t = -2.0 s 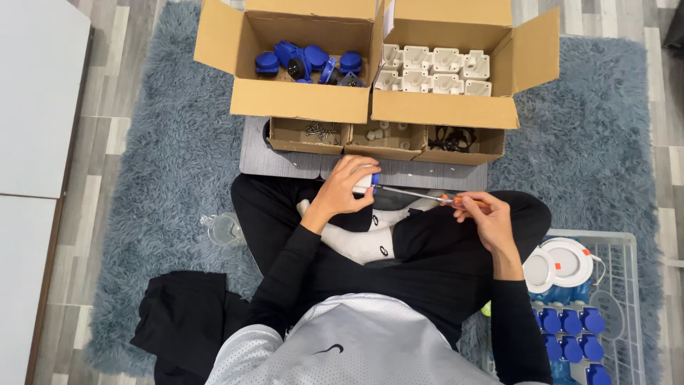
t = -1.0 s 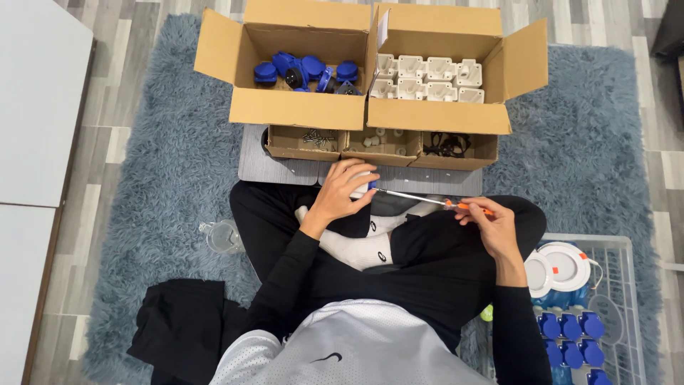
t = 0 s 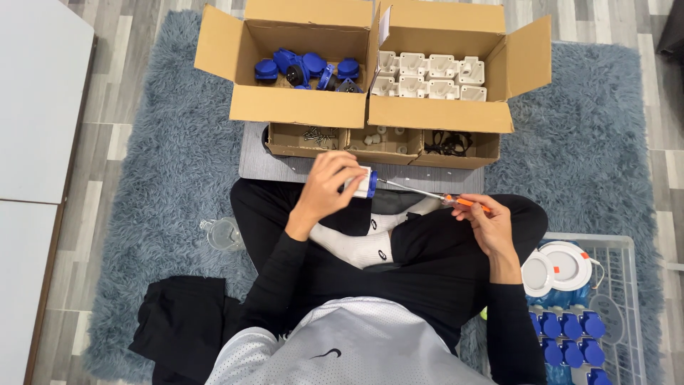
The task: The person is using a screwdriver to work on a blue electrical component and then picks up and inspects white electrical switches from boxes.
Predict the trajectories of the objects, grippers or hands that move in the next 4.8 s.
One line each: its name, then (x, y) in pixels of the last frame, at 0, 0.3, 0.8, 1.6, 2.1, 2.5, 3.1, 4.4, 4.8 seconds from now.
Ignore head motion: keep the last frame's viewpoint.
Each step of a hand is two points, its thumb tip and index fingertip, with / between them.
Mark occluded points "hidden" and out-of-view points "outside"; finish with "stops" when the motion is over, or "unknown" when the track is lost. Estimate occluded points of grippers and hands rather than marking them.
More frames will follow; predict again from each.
left hand: (362, 174)/(363, 174) (331, 150)/(330, 149) (352, 175)/(351, 170) (368, 190)/(372, 166) (368, 194)/(372, 182) (370, 192)/(369, 188) (369, 190)/(370, 184) stops
right hand: (474, 202)/(463, 194) (476, 201)/(466, 193) (470, 204)/(464, 193) (477, 197)/(467, 192) (473, 197)/(465, 191) (474, 198)/(466, 193) (467, 202)/(462, 196) (454, 206)/(456, 194) (459, 199)/(452, 194)

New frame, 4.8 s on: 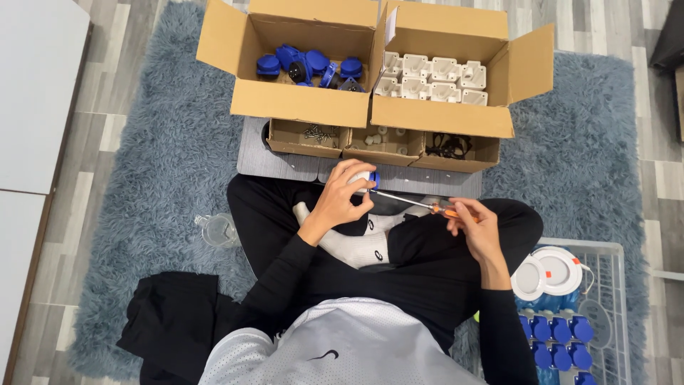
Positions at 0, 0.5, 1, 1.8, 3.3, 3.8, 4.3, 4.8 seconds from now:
orange-handled screwdriver: (431, 207) (431, 206) (433, 207) (438, 206) (449, 204) (446, 199) stops
left hand: (366, 194)/(374, 187) (366, 194)/(373, 187) (367, 193)/(372, 187) (372, 191)/(376, 184) (349, 158)/(350, 157) (367, 186)/(365, 173) (374, 193)/(375, 161) (373, 196)/(378, 176)
right hand: (458, 203)/(452, 198) (457, 203)/(452, 198) (459, 203)/(452, 200) (464, 204)/(457, 202) (471, 214)/(474, 205) (472, 214)/(473, 202) (475, 211)/(471, 197) (475, 208)/(468, 200)

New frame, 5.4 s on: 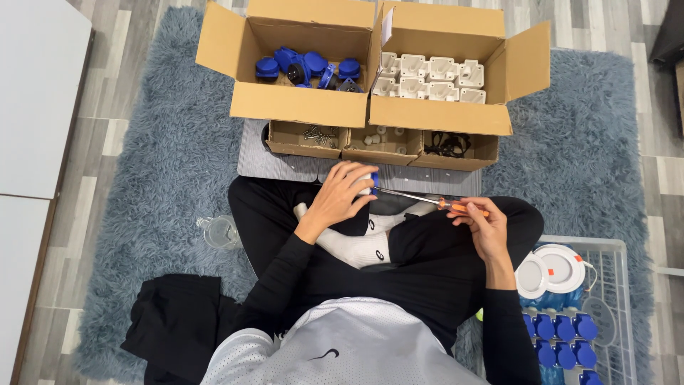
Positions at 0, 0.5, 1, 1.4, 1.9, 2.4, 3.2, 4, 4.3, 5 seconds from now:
right hand: (471, 204)/(463, 198) (468, 205)/(461, 200) (467, 205)/(460, 196) (456, 205)/(454, 199) (459, 203)/(453, 199) (459, 201)/(451, 199) (450, 210)/(455, 196) (458, 202)/(453, 198) (458, 208)/(457, 203) (468, 210)/(467, 206)

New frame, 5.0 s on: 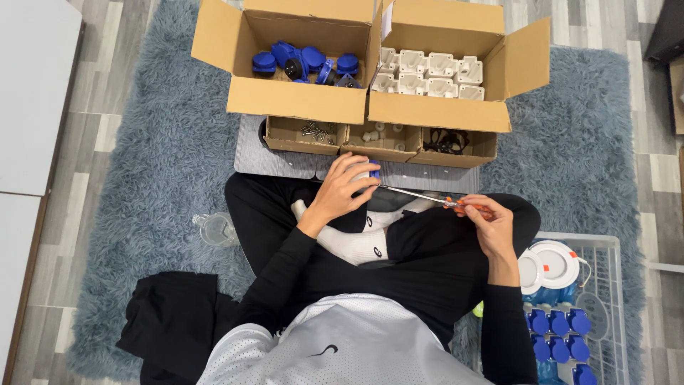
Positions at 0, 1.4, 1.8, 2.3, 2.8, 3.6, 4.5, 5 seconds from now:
orange-handled screwdriver: (441, 201) (402, 253) (379, 266) (366, 290) (366, 295) (372, 296) stops
blue socket with black core: (374, 172) (375, 175) (375, 174) (373, 174) (372, 173) (360, 183) (388, 228) (392, 228)
left hand: (376, 185)/(378, 182) (331, 139)/(328, 141) (375, 185)/(379, 168) (369, 196)/(383, 172) (368, 196)/(378, 181) (377, 196)/(374, 183) (402, 245)/(385, 226) (403, 245)/(389, 228)
right hand: (467, 206)/(466, 202) (422, 247)/(417, 242) (400, 263)/(395, 257) (391, 300)/(381, 284) (386, 301)/(384, 296) (387, 264)/(384, 259) (398, 215)/(390, 212) (401, 212)/(395, 213)

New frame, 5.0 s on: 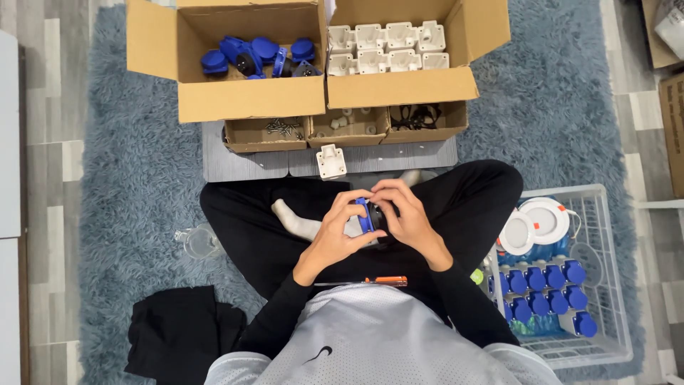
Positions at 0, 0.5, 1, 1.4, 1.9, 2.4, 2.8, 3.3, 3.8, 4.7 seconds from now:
orange-handled screwdriver: (366, 281) (366, 281) (366, 281) (366, 281) (362, 286) (380, 264) (392, 225) (390, 225) (388, 224) (363, 236)
blue socket with black core: (369, 216) (337, 204) (324, 200) (328, 202) (324, 209) (309, 209) (311, 209) (312, 209) (311, 207) (294, 208)
left hand: (383, 232)/(366, 217) (359, 213)/(334, 205) (313, 198)/(318, 187) (310, 197)/(326, 185) (329, 214)/(331, 192) (314, 203)/(318, 195) (313, 200)/(321, 195) (327, 198)/(326, 196) (325, 196)/(324, 197) (308, 189)/(309, 201)
right hand: (377, 197)/(371, 199) (418, 167)/(414, 170) (464, 124)/(455, 112) (396, 276)/(395, 275) (389, 290)/(386, 284) (395, 268)/(387, 262) (405, 235)/(404, 224) (398, 233)/(398, 221) (399, 233)/(401, 222) (380, 242)/(370, 237)

